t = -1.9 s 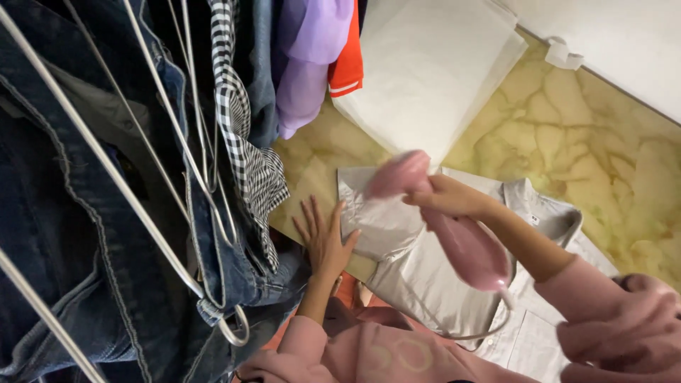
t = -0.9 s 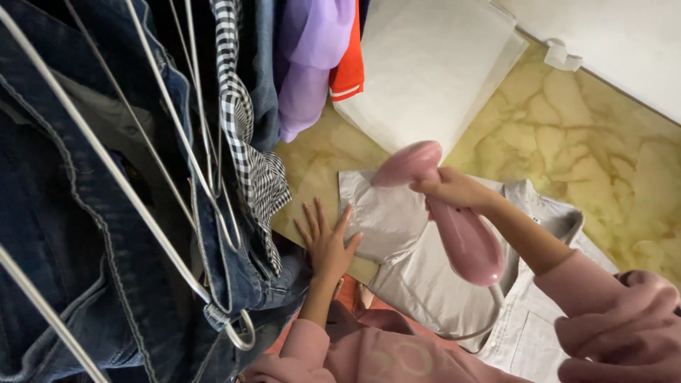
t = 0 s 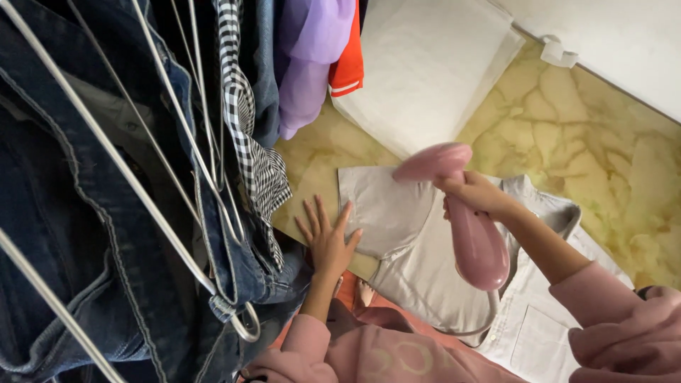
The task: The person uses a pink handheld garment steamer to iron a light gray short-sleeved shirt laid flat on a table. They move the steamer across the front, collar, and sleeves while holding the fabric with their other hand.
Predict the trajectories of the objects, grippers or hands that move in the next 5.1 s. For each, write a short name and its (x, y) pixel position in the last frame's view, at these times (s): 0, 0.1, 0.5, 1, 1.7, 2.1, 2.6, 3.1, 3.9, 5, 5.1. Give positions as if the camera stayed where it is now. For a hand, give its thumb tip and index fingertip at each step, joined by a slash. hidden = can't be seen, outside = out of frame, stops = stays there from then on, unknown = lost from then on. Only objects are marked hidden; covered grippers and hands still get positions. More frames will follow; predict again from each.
pink handheld garment steamer: (467, 217) (473, 225) (483, 256) (416, 210) (459, 251) (429, 232) (469, 259) (432, 243) (435, 237) (426, 225) (422, 227)
left hand: (361, 230)/(348, 202) (361, 231)/(349, 203) (362, 231)/(347, 201) (363, 230)/(345, 199) (336, 221)/(330, 192) (334, 218)/(331, 193) (343, 226)/(339, 199) (333, 220)/(328, 196) (339, 223)/(334, 196) (358, 229)/(328, 195) (357, 227)/(323, 196)
right hand: (435, 182)/(442, 194) (440, 190)/(445, 200) (441, 231)/(450, 240) (379, 184)/(388, 193) (410, 242)/(427, 247) (385, 216)/(397, 221) (423, 253)/(434, 255) (388, 233)/(399, 233) (395, 225)/(408, 230) (386, 205)/(393, 209) (379, 204)/(390, 209)

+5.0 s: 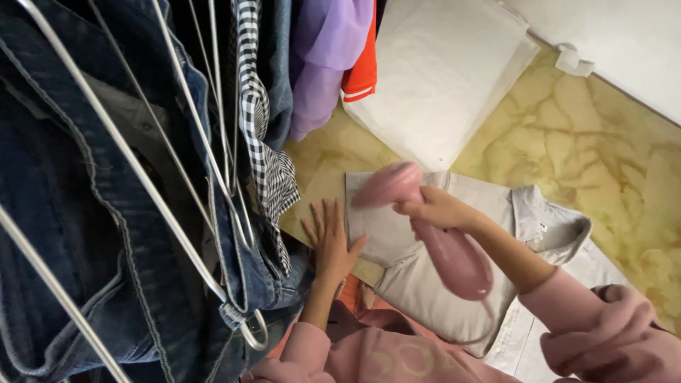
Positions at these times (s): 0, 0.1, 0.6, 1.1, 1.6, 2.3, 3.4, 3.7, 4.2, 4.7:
pink handheld garment steamer: (436, 234) (432, 236) (498, 266) (430, 217) (497, 263) (438, 214) (454, 207) (509, 251) (490, 229) (496, 267)
left hand: (366, 234)/(337, 199) (365, 232)/(332, 200) (367, 233)/(353, 204) stops
right hand: (396, 212)/(403, 216) (390, 211)/(400, 216) (453, 239)/(462, 247) (391, 188)/(399, 193) (453, 234)/(459, 240) (401, 182)/(406, 190) (420, 174)/(426, 183) (464, 213)/(468, 224) (459, 190)/(460, 200) (452, 240)/(455, 248)

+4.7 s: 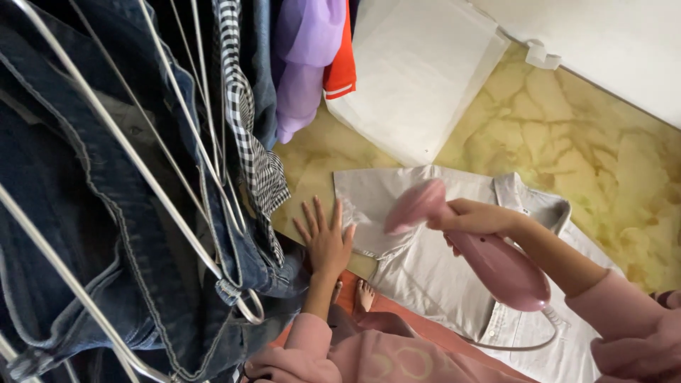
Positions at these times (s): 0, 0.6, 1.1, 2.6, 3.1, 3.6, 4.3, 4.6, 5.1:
pink handheld garment steamer: (478, 247) (416, 206) (470, 251) (495, 244) (510, 249) (513, 248) (511, 326) (539, 382) (490, 334)
left hand: (354, 227)/(337, 200) (341, 218)/(325, 195) (338, 217)/(324, 195) (392, 203)/(384, 180) (407, 204)/(403, 182) (421, 204)/(425, 180) (405, 208)/(410, 186) stops
right hand: (434, 224)/(438, 232) (378, 181)/(384, 189) (419, 237)/(425, 242) (482, 198)/(477, 215) (494, 201)/(490, 221) (505, 202)/(497, 218) (486, 287)/(479, 292) (505, 364)/(501, 360) (454, 320)/(447, 312)

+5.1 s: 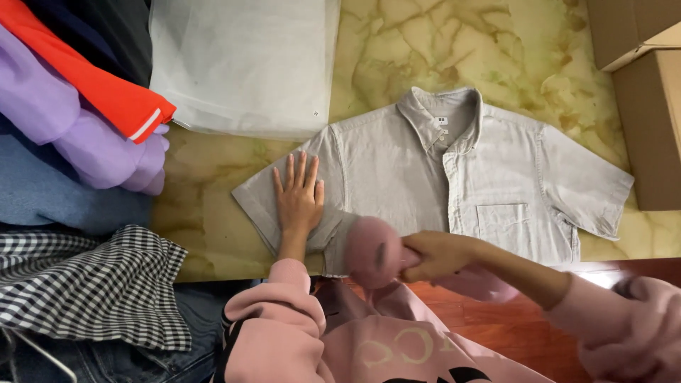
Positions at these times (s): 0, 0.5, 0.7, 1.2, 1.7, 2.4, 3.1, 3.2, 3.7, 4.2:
pink handheld garment steamer: (442, 270) (478, 280) (506, 298) (539, 288) (512, 224) (552, 243) (529, 153) (530, 153) (555, 218) (540, 183)
left hand: (321, 182)/(316, 158) (321, 183)/(317, 159) (320, 184)/(316, 160) (420, 192)/(424, 171) (436, 205)/(438, 178) (452, 167)/(449, 154) (452, 160)/(446, 150) stops
right hand: (402, 278)/(397, 268) (434, 280)/(438, 276) (459, 287)/(460, 286) (510, 242)/(506, 250) (500, 177)/(498, 196) (527, 196)/(521, 213) (525, 104)/(518, 127) (524, 106)/(518, 127) (516, 178)/(521, 195) (511, 139)/(512, 157)

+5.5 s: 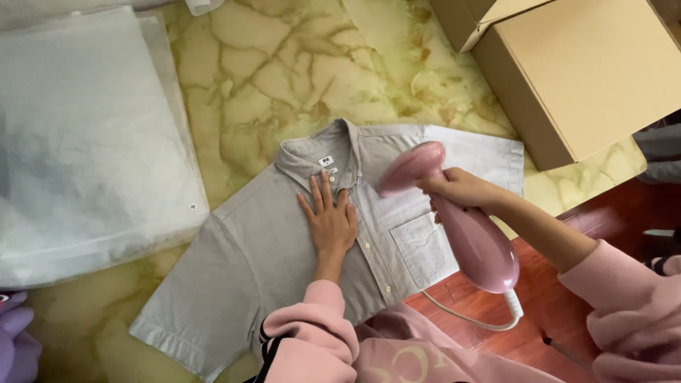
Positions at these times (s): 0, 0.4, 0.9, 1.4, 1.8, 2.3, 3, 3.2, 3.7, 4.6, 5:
pink handheld garment steamer: (460, 218) (431, 174) (489, 247) (456, 182) (482, 203) (472, 198) (487, 231) (466, 227) (420, 173) (441, 179) (439, 217)
right hand: (416, 183)/(424, 198) (397, 135)/(407, 151) (443, 209)/(451, 221) (420, 146)/(428, 164) (445, 166)/(451, 184) (432, 161)/(437, 181) (432, 207)/(446, 220) (419, 198)/(431, 212) (388, 138)/(398, 155) (413, 139)/(420, 154) (398, 179)/(409, 198)

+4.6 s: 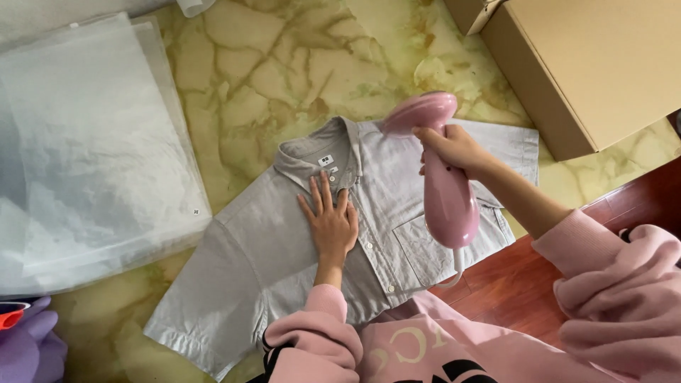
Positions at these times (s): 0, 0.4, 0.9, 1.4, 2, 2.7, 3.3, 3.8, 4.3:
pink handheld garment steamer: (444, 172) (439, 215) (472, 268) (429, 235) (487, 306) (466, 302) (524, 355) (482, 318) (523, 340)
left hand: (349, 204)/(344, 191) (350, 203)/(345, 190) (350, 201)/(345, 188) (354, 218)/(355, 198) (357, 221)/(352, 198) (382, 295)/(367, 261) (375, 320)/(373, 280) (392, 289)/(387, 254) (395, 286)/(390, 253)
right hand: (412, 132)/(421, 146) (395, 176)/(409, 195) (422, 239)/(437, 249) (389, 194)/(402, 211) (434, 285)/(449, 291) (424, 282)/(441, 290) (473, 335)/(486, 334) (447, 294)/(455, 305) (479, 313)/(487, 320)

